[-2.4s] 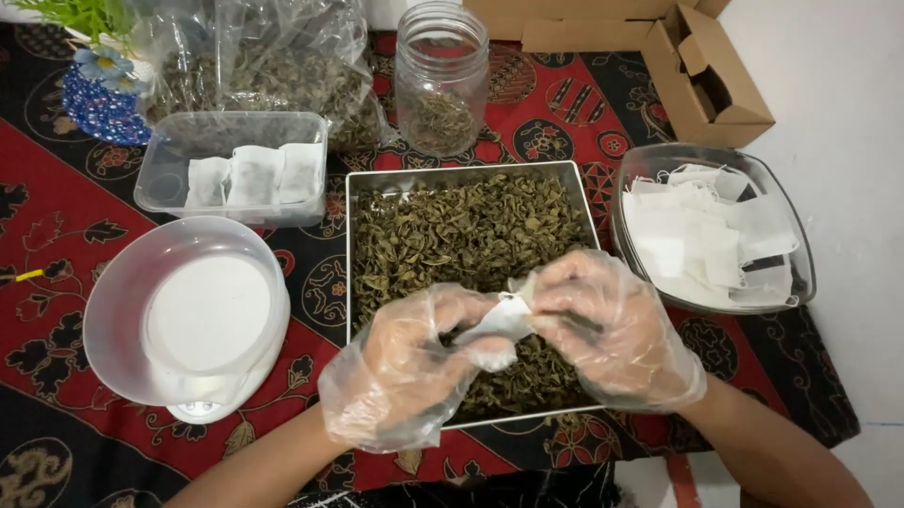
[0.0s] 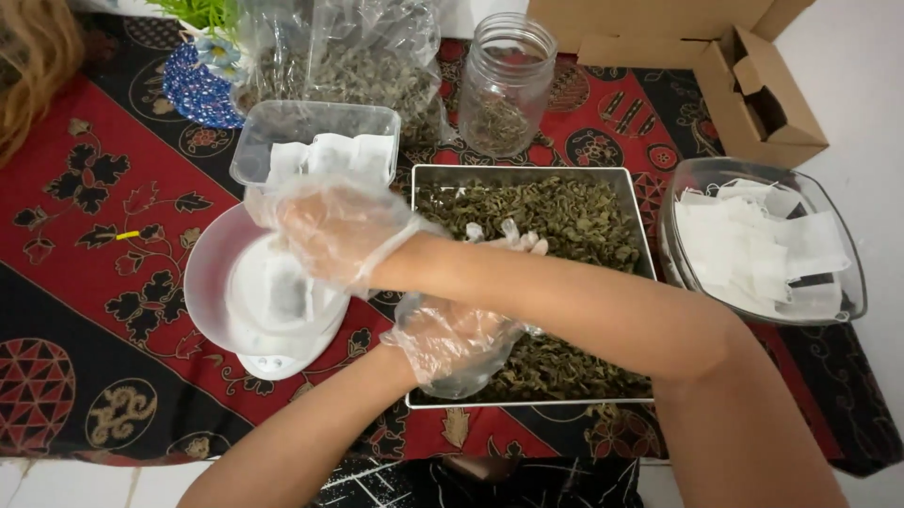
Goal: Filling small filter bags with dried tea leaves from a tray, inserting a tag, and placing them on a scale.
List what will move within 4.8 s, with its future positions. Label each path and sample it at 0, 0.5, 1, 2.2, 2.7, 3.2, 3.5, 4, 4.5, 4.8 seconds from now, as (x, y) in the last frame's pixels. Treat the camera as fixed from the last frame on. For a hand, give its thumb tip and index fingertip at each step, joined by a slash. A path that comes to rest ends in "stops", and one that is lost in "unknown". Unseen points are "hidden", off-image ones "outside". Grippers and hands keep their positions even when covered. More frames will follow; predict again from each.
white filter tea bag: (287, 289) (287, 289) (287, 289) (275, 294) (370, 260) (511, 230) (504, 224) (501, 234) (496, 239) (485, 231)
left hand: (455, 301)/(474, 269) (510, 274)/(477, 231) (431, 252)/(469, 260) (511, 235)/(501, 196) (334, 253)/(363, 193) (511, 256)/(514, 213) (488, 243)/(500, 218) (502, 252)/(508, 228) (503, 255)/(505, 240) (498, 245)/(498, 231)
right hand: (290, 233)/(275, 217) (372, 142)/(338, 86) (356, 165)/(319, 126) (281, 295)/(242, 230) (377, 274)/(365, 252) (524, 244)/(529, 193) (563, 221)/(560, 203) (537, 239)/(540, 219) (530, 240)/(523, 216) (526, 236)/(524, 217)

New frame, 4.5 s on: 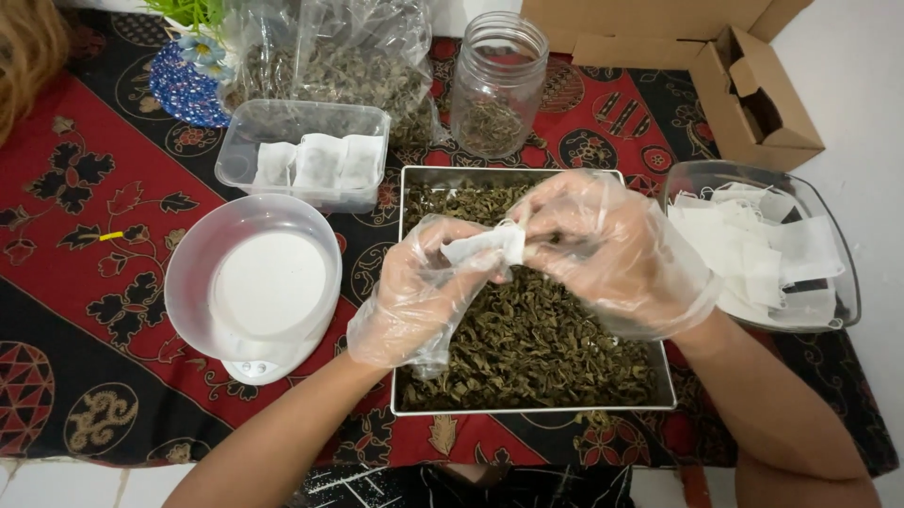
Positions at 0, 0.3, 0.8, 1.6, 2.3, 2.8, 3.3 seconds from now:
white filter tea bag: (484, 247) (473, 239) (485, 219) (426, 202) (272, 275) stops
left hand: (493, 262)/(495, 247) (488, 252)/(487, 237) (481, 239)/(479, 227) (448, 233)/(505, 249) (455, 257)/(476, 269) (395, 279)/(417, 286) (394, 291)/(422, 294)
right hand: (521, 247)/(514, 223) (517, 243)/(514, 225) (561, 215)/(563, 204) (445, 181)/(440, 185) (304, 210)/(268, 195) (309, 211)/(287, 196) (300, 198)/(257, 176)

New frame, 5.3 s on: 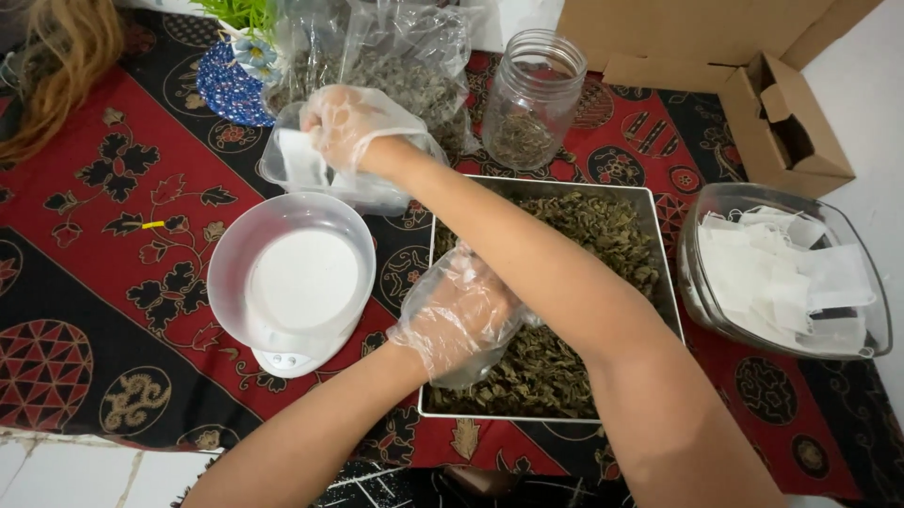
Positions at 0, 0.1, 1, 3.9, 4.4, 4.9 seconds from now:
left hand: (485, 279)/(505, 251) (510, 300)/(520, 268) (516, 267)/(518, 218) (545, 288)/(550, 308) (554, 300)/(553, 305) (558, 307)/(560, 312)
right hand: (325, 132)/(317, 140) (328, 126)/(313, 133) (735, 251)/(732, 240) (579, 313)/(577, 287) (606, 307)/(582, 286) (581, 315)/(572, 289)

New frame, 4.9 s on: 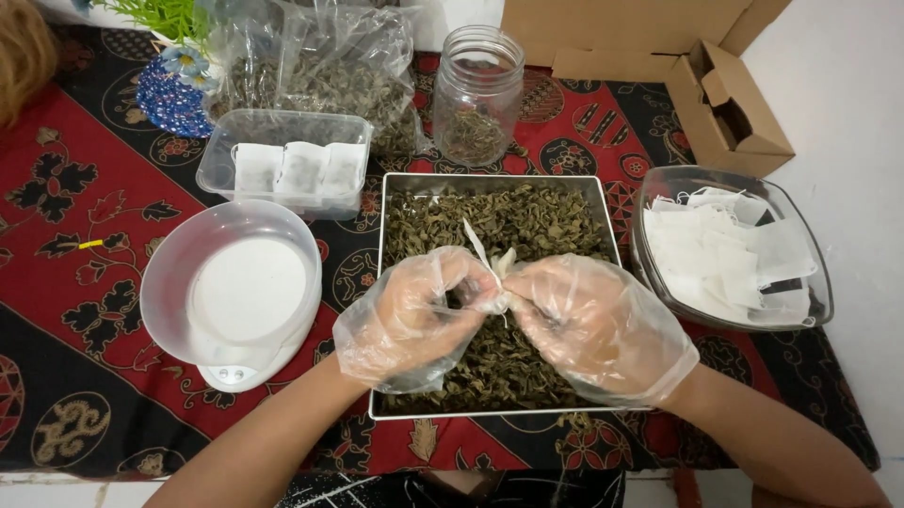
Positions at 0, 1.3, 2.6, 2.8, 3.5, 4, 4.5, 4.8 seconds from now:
white filter tea bag: (483, 257) (494, 259) (494, 282) (489, 278) (475, 272) (470, 271) (447, 263) (447, 261)
left hand: (489, 296)/(491, 301) (479, 302)/(484, 292) (482, 299)/(494, 263) (477, 293)/(487, 266) (471, 283)/(481, 251) (471, 279)/(480, 259) (455, 271)/(457, 241) (454, 271)/(457, 242)
right hand: (518, 304)/(506, 278) (522, 311)/(512, 285) (565, 258)/(563, 226) (558, 302)/(538, 235) (567, 281)/(576, 299) (601, 261)/(554, 230) (568, 262)/(560, 264) (585, 350)/(567, 323)

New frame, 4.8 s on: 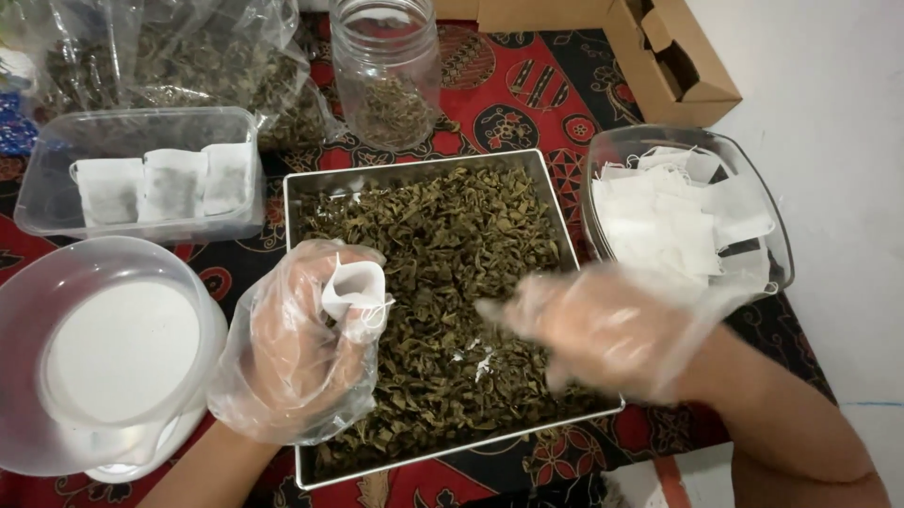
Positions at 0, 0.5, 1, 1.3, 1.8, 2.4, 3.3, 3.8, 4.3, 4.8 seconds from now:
white filter tea bag: (355, 291) (364, 294) (380, 293) (395, 290) (408, 292) (413, 293) (432, 315) (431, 324) (434, 327) (438, 305)
left hand: (362, 306)/(367, 262) (376, 302)/(364, 318) (391, 300)/(378, 311) (384, 323)/(386, 267) (393, 318)/(406, 273) (400, 314)/(415, 294) (419, 334)/(426, 302) (399, 325)/(433, 329) (418, 329)/(438, 316) (433, 328)/(443, 274)
right hand: (536, 363)/(513, 335) (518, 283)/(495, 275) (608, 293)/(487, 317) (519, 302)/(497, 287) (575, 336)/(523, 299) (508, 325)/(502, 332) (474, 323)/(473, 307) (472, 317)/(462, 304) (452, 342)/(441, 329) (454, 349)/(427, 311)

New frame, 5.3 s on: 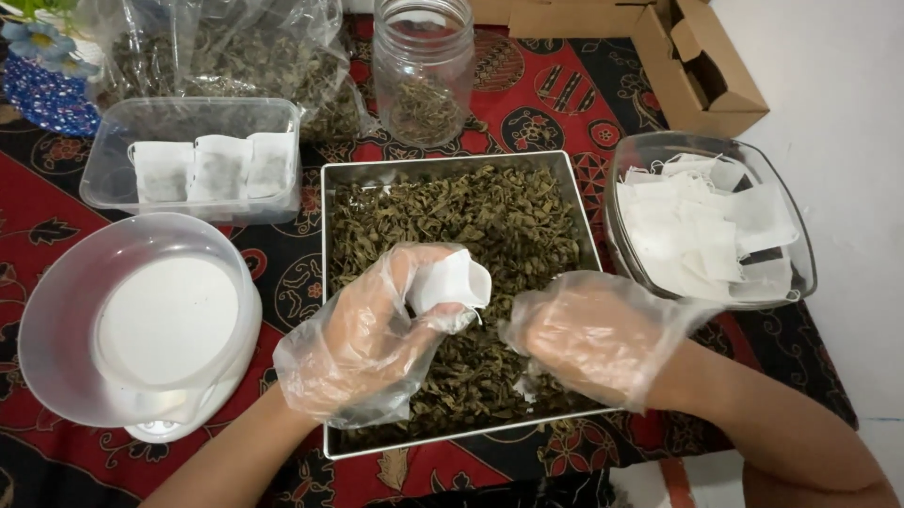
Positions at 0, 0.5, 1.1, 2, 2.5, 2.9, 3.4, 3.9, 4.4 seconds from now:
white filter tea bag: (451, 285) (458, 289) (463, 299) (443, 279) (453, 286) (463, 299) (465, 301) (459, 289) (472, 310)
left hand: (456, 309)/(452, 258) (462, 316)/(459, 263) (466, 322)/(464, 278) (451, 305)/(448, 262) (454, 309)/(454, 267) (462, 317)/(462, 279) (465, 318)/(463, 284) (470, 330)/(464, 280) (457, 304)/(468, 291)
right hand: (645, 323)/(552, 292) (534, 307)/(513, 303) (500, 315)/(506, 283) (546, 313)/(520, 313) (532, 313)/(515, 316) (505, 304)/(499, 285) (495, 296)/(494, 288) (497, 301)/(492, 286) (513, 302)/(479, 297)

